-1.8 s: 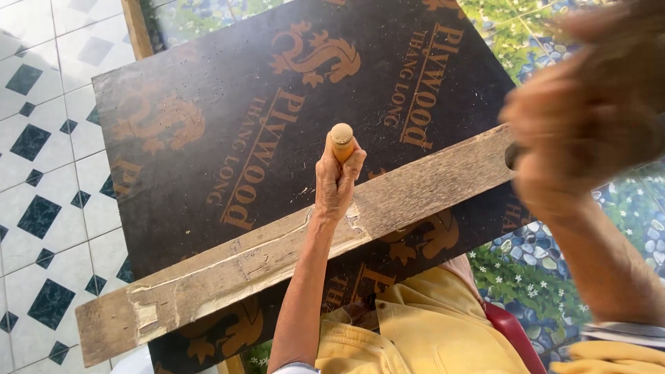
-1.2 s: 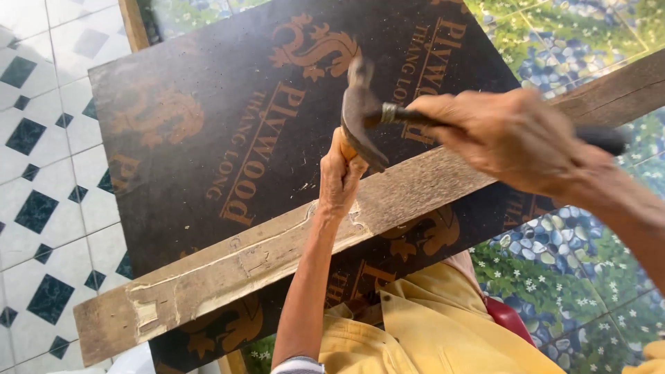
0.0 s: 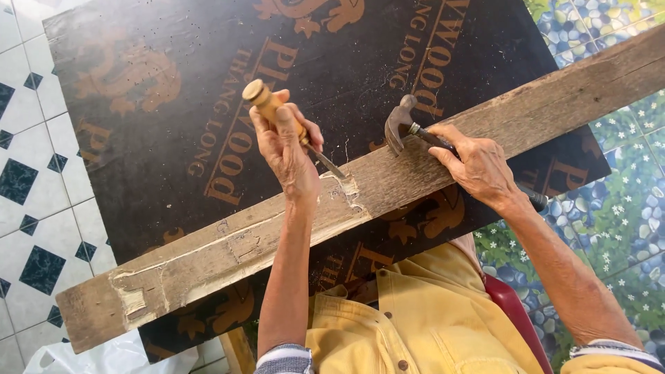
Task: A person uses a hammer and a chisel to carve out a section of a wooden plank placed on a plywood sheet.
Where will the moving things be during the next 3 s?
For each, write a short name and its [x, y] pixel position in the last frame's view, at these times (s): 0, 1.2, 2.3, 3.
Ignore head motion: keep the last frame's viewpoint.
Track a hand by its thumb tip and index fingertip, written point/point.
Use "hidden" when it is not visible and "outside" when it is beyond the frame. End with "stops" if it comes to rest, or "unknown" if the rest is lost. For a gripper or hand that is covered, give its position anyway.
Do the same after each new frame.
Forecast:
wood-handled chisel: [295, 129] [299, 113] [298, 103] [298, 102]
left hand: [281, 110]/[284, 94] [287, 81]/[279, 81] [298, 82]/[281, 66] [302, 86]/[301, 70]

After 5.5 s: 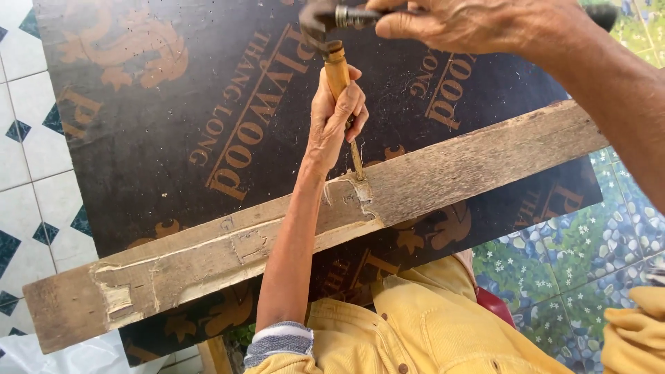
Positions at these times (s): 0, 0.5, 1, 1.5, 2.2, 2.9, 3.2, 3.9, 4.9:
wood-handled chisel: [343, 100] [343, 106] [339, 102] [336, 103] [331, 105] [340, 99] [334, 101] [328, 109] [396, 172]
claw hammer with black grip: hidden hidden hidden [469, 121] [461, 148] outside outside [432, 54] [482, 158]
left hand: [354, 85]/[360, 80] [352, 89]/[358, 82] [346, 80]/[351, 73] [340, 79]/[345, 72] [329, 75]/[335, 69] [343, 80]/[354, 73] [341, 80]/[348, 75] [331, 78]/[324, 85] [418, 185]/[409, 158]

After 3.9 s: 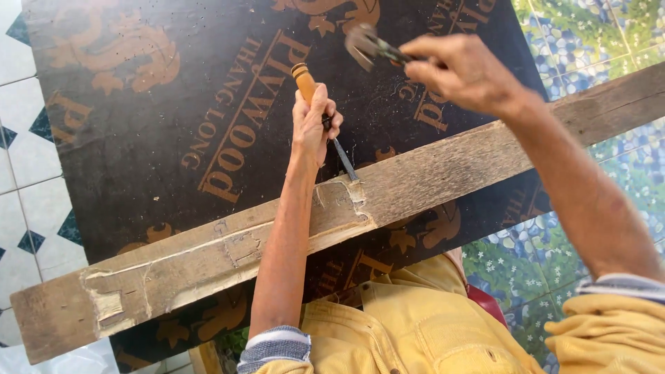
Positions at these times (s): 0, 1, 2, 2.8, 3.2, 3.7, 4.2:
wood-handled chisel: [322, 116] [389, 177] [422, 249] [339, 198] [335, 180] [338, 181] [339, 175]
claw hammer with black grip: [421, 64] [470, 162] stops
left hand: [325, 87]/[318, 94] [410, 189]/[401, 163] [430, 255]/[440, 248] [370, 193]/[363, 186] [357, 169]/[346, 166] [358, 172]/[344, 161] [360, 162]/[349, 154]
right hand: [413, 71]/[402, 64] [452, 162]/[446, 144] stops

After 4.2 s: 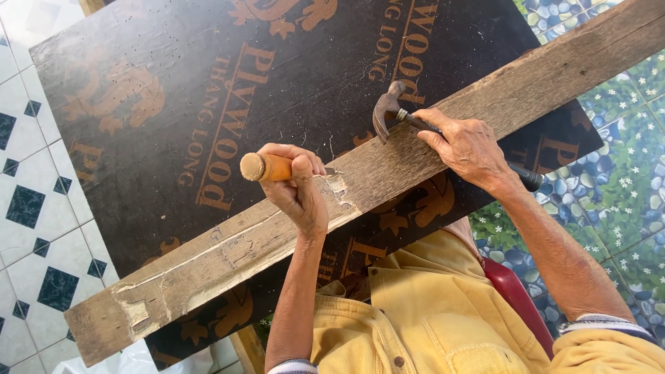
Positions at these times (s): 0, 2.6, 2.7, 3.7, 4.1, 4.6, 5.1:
wood-handled chisel: [285, 169] [358, 136] [361, 147] [344, 137] [351, 138] [340, 136] [382, 124]
claw hammer with black grip: [439, 132] hidden [630, 109] [624, 73] [450, 71] [486, 58] [463, 100]
left hand: [299, 154]/[294, 148] [366, 141]/[352, 122] [370, 152]/[360, 146] [361, 144]/[345, 133] [363, 144]/[351, 135] [357, 145]/[343, 135] [387, 133]/[376, 126]

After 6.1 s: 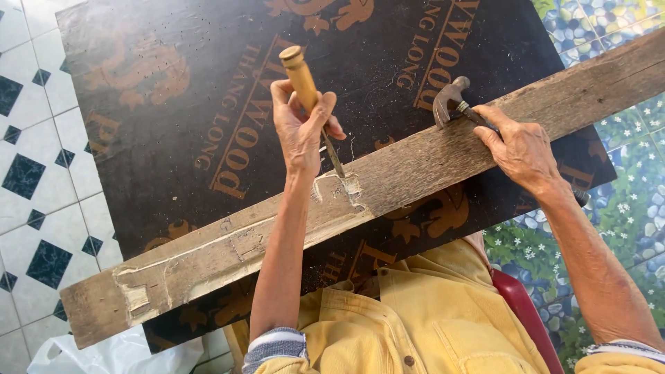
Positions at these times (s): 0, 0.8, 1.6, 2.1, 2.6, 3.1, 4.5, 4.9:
claw hammer with black grip: [494, 129] [489, 129] [486, 126] [387, 34] outside [355, 12] [369, 32] [412, 58]
left hand: [330, 94]/[306, 92] [293, 85]/[311, 62] [314, 81]/[314, 74] [313, 80]/[315, 79] [311, 82]/[313, 82] [316, 81]/[317, 79] [317, 82]/[318, 88] [308, 87]/[312, 95]
right hand: [478, 130]/[475, 109] [478, 133]/[476, 109] [477, 135]/[476, 110] [374, 46]/[358, 26] [333, 19]/[323, 18] [338, 33]/[323, 32] [345, 30]/[334, 21] [395, 61]/[390, 48]

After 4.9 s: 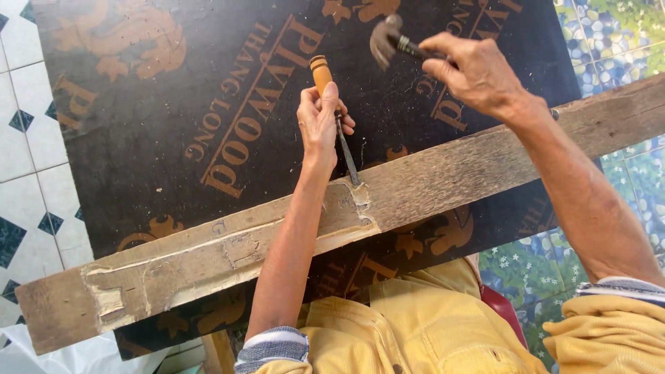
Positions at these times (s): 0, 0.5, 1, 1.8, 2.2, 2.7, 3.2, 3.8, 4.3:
wood-handled chisel: [334, 112] [302, 102] [293, 100] [299, 98] [304, 98] [304, 97] stops
claw hammer with black grip: [445, 64] [441, 98] stops
left hand: [329, 82]/[330, 90] [277, 81]/[287, 74] [273, 82]/[276, 75] [284, 78]/[289, 75] [291, 78]/[293, 73] [293, 79]/[294, 73] [284, 78]/[289, 77] [284, 77]/[288, 72] [285, 75]/[288, 67]
right hand: [426, 65]/[422, 49] [422, 97]/[428, 78] [354, 185]/[357, 181] [357, 187]/[354, 183] [359, 181]/[362, 182] [367, 183]/[368, 180] [369, 178]/[364, 180] [406, 159]/[410, 167] [358, 187]/[362, 181]

